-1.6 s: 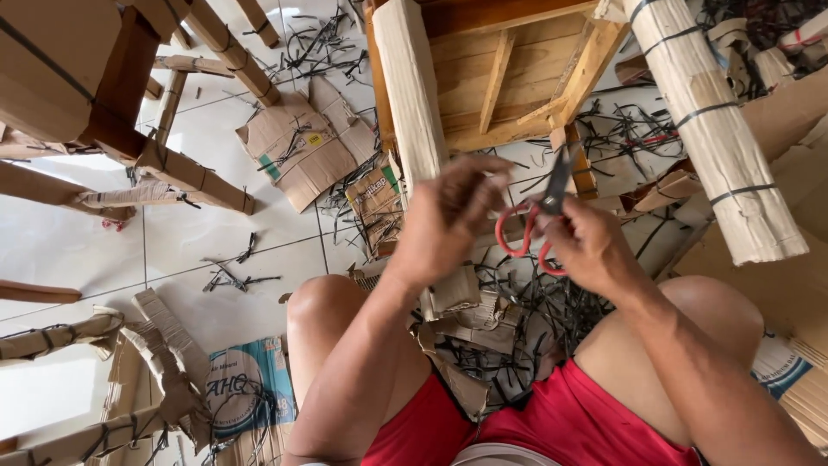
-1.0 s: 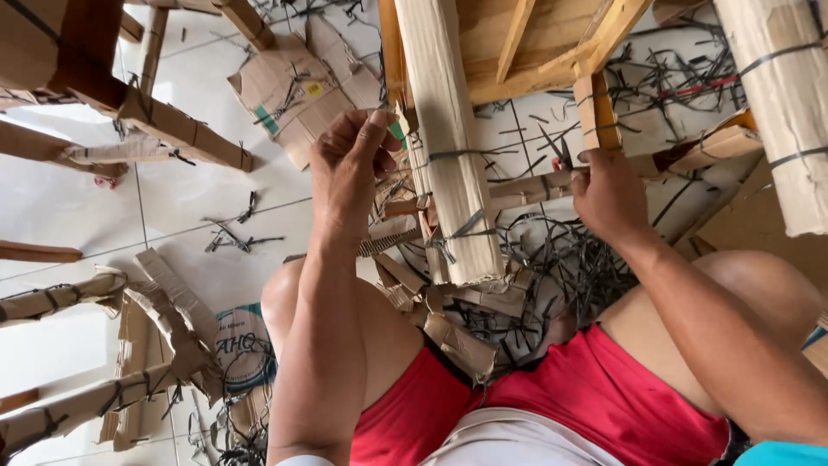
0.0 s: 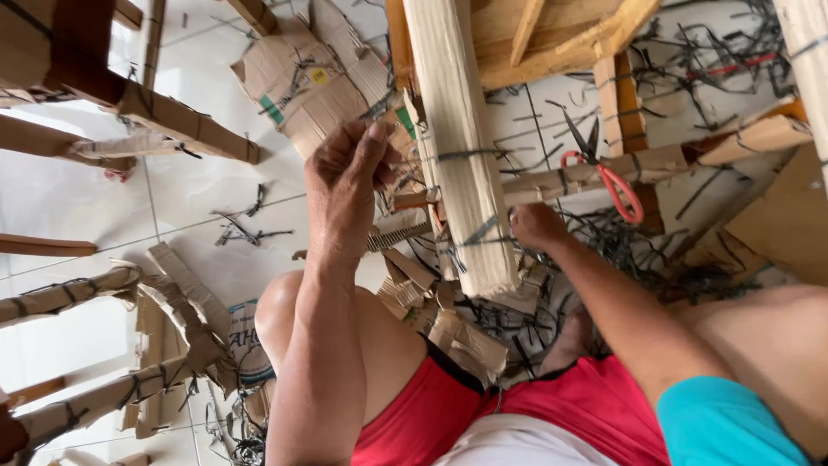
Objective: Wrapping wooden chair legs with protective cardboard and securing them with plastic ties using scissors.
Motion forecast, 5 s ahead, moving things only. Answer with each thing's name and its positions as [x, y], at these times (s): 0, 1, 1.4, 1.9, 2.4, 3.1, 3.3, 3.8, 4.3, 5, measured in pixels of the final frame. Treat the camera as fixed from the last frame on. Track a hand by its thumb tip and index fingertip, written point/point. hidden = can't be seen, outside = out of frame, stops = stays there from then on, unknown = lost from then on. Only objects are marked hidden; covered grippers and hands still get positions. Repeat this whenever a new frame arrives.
black plastic tie strip: hidden [538, 254] [660, 148] outside outside [486, 6] [470, 5] [431, 2] outside outside
left hand: [379, 126]/[392, 134] [377, 149]/[391, 153] [397, 154]/[416, 151] [413, 17]/[404, 43] outside/[433, 22] outside/[440, 41] [408, 23]/[434, 43] outside/[448, 17] outside/[380, 2] outside
right hand: [514, 219]/[521, 222] [548, 260]/[532, 248] [716, 185]/[692, 163] [577, 28]/[572, 12] outside/[467, 6] outside/[467, 28] [472, 17]/[465, 32] [469, 47]/[454, 54] outside outside

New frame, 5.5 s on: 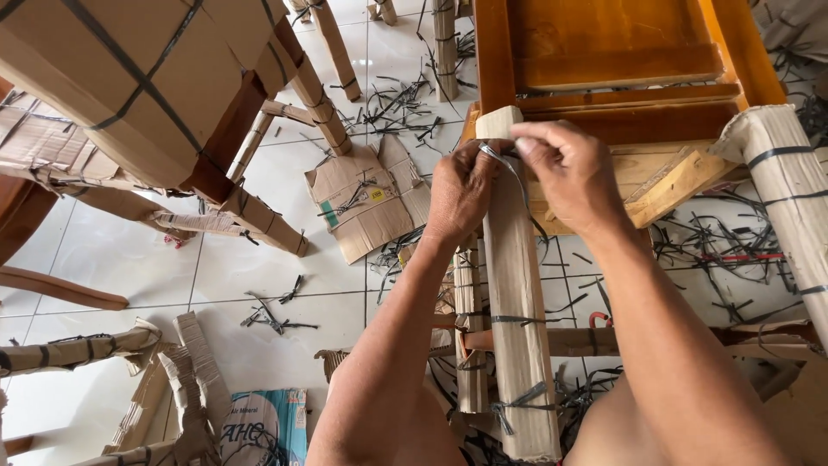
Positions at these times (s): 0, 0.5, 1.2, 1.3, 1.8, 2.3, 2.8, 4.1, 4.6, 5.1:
black plastic tie strip: [505, 160] [503, 156] [509, 158] [508, 160] [486, 191] [489, 196] [508, 191] [495, 173] [508, 170] [550, 161]
left hand: [496, 144]/[511, 155] [492, 148]/[501, 154] [487, 159]/[498, 159] [489, 161]/[500, 160] [513, 152]/[514, 171] [511, 169]/[512, 166] [504, 163]/[507, 167] [471, 170]/[469, 186] [458, 140]/[470, 152] [563, 124]/[564, 140]
right hand: [524, 144]/[514, 137] [521, 160]/[512, 165] [516, 147]/[504, 145] [506, 149]/[499, 143] [525, 146]/[521, 154] [525, 172]/[524, 171] [517, 151]/[503, 146] [515, 138]/[508, 160] [569, 140]/[560, 151] [548, 145]/[545, 159]

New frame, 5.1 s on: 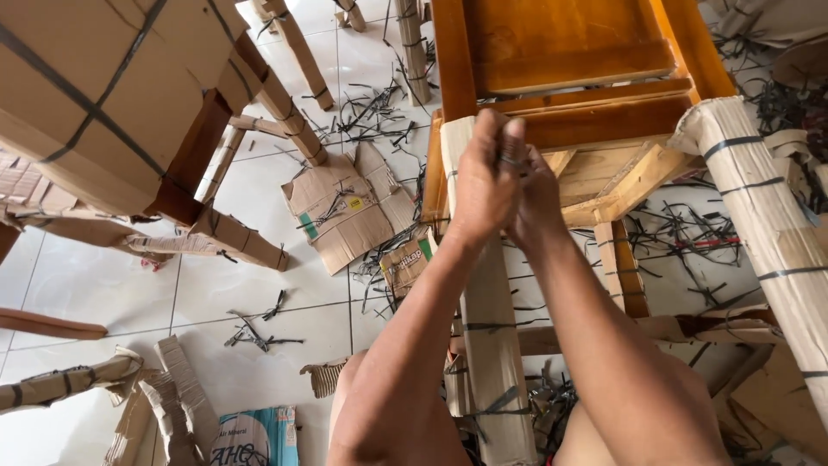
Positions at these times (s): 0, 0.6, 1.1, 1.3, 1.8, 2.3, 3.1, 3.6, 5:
red-handled scissors: [582, 314] [582, 314] [582, 314] [582, 314] [587, 322] [590, 254] [553, 236] [529, 251] [513, 231]
black plastic tie strip: [507, 163] [482, 179] [482, 194] [497, 198] [497, 198] [497, 198] [497, 198] [492, 204] [482, 189]
left hand: [518, 125]/[521, 141] [473, 125]/[471, 144] [426, 167]/[432, 169] [440, 169]/[443, 174] [453, 168]/[455, 174] [436, 178]/[446, 183] [588, 283]/[543, 230] [564, 263]/[553, 251] [493, 237]/[497, 243]
right hand: [511, 145]/[508, 159] [513, 162]/[509, 174] [583, 160]/[575, 163] [621, 187]/[612, 196] [607, 350]/[628, 375] [613, 286]/[611, 297] [611, 270]/[586, 222] [550, 298]/[537, 243] [542, 221]/[514, 235]

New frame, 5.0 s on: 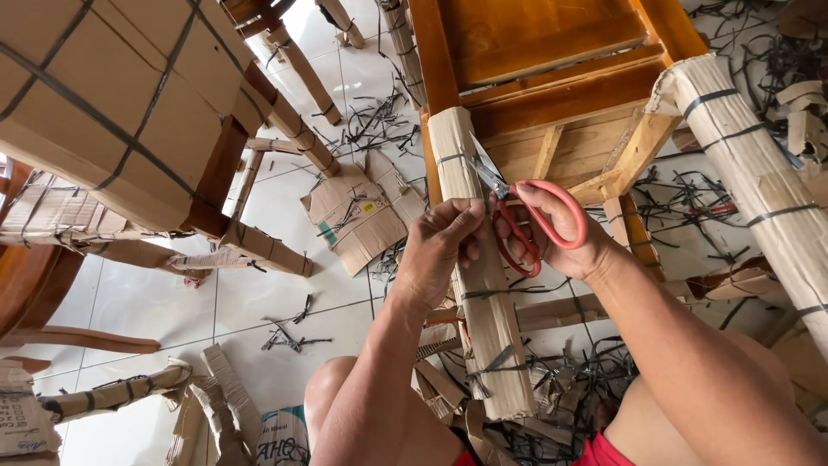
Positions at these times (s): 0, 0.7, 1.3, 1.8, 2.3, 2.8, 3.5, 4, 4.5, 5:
red-handled scissors: [511, 207] [512, 206] [513, 208] [538, 204] [575, 251] [588, 322] [562, 346] [570, 369] stops
black plastic tie offcut: hidden hidden hidden [482, 224] [478, 215] [482, 230] [476, 250] [465, 223] [442, 235] [438, 225]
left hand: [478, 205]/[485, 211] [469, 207]/[478, 214] [470, 209]/[477, 215] [463, 208]/[468, 214] [466, 210]/[466, 214] [454, 214]/[455, 217] [442, 235]/[442, 238] [450, 223]/[445, 225] [460, 231]/[445, 222] [464, 230]/[475, 235]
right hand: [526, 187]/[504, 205] [519, 168]/[507, 225] [527, 156]/[519, 222] [523, 198]/[512, 219] [572, 270]/[578, 251] [598, 331]/[585, 317] [566, 356]/[578, 334] [555, 282]/[566, 224] [522, 207]/[503, 212] [474, 237]/[463, 250]

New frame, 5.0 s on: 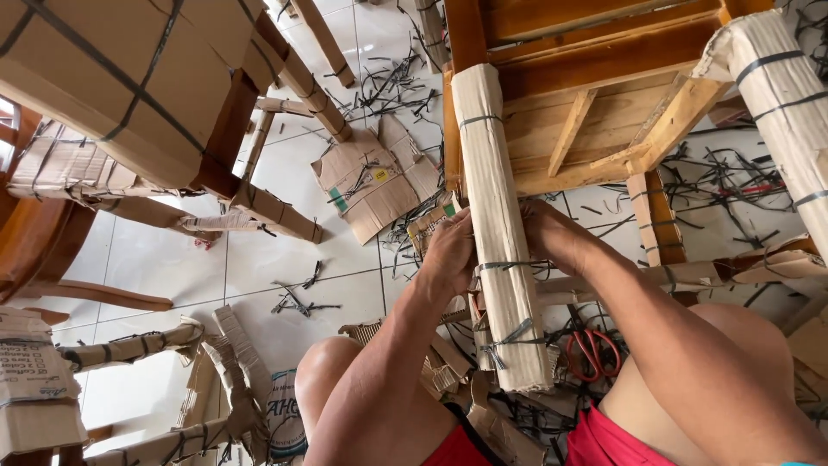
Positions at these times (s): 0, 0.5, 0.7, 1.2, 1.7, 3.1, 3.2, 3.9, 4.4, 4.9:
black plastic tie offcut: [460, 196] [456, 185] [510, 184] [509, 188] [466, 198] [459, 219] [454, 205] [487, 232] [491, 180] [499, 194]
left hand: [485, 203]/[495, 209] [441, 171]/[452, 179] [471, 171]/[478, 165] [494, 174]/[504, 188] [494, 185]/[495, 177] [492, 183]/[494, 182] [488, 183]/[497, 187] [487, 176]/[490, 177] [489, 179]/[471, 191] [486, 152]/[499, 180]
right hand: [496, 211]/[482, 224] [536, 180]/[531, 197] [546, 161]/[542, 186] [560, 139]/[523, 161] [503, 194]/[505, 195] [507, 161]/[507, 174] [506, 170]/[507, 187] [512, 166]/[497, 161] [520, 166]/[520, 174] [529, 191]/[527, 205]

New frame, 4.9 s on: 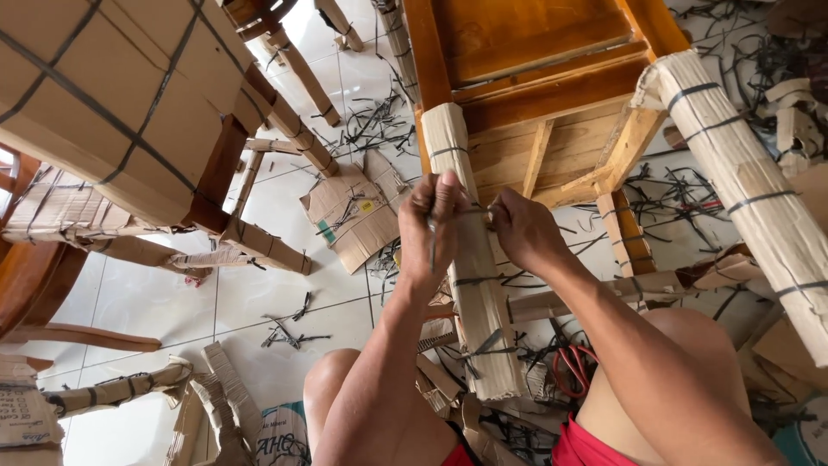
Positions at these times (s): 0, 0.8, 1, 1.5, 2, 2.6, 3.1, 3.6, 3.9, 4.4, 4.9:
red-handled scissors: [569, 362] [569, 362] [569, 362] [569, 362] [569, 362] [569, 362] [569, 362] [556, 348] [561, 356] [656, 379] [550, 267]
black plastic tie offcut: [468, 211] [463, 196] [465, 198] [437, 167] [468, 200] [457, 202] [447, 203] [429, 216] [429, 216] [435, 218] [417, 240]
left hand: [449, 174]/[464, 198] [423, 149]/[449, 177] [414, 156]/[438, 183] [427, 147]/[447, 174] [396, 156]/[419, 176] [405, 162]/[392, 163] [316, 177]/[310, 185] [290, 203]/[282, 195] [416, 219]/[381, 173] [429, 198]/[420, 222] [426, 199]/[438, 211]
right hand: [498, 208]/[497, 221] [496, 190]/[498, 202] [493, 193]/[495, 204] [491, 183]/[487, 203] [501, 187]/[507, 198] [525, 195]/[521, 203] [529, 302]/[532, 323] [567, 358]/[571, 339] [567, 368]/[570, 337] [632, 386]/[619, 359] [571, 264]/[522, 268]

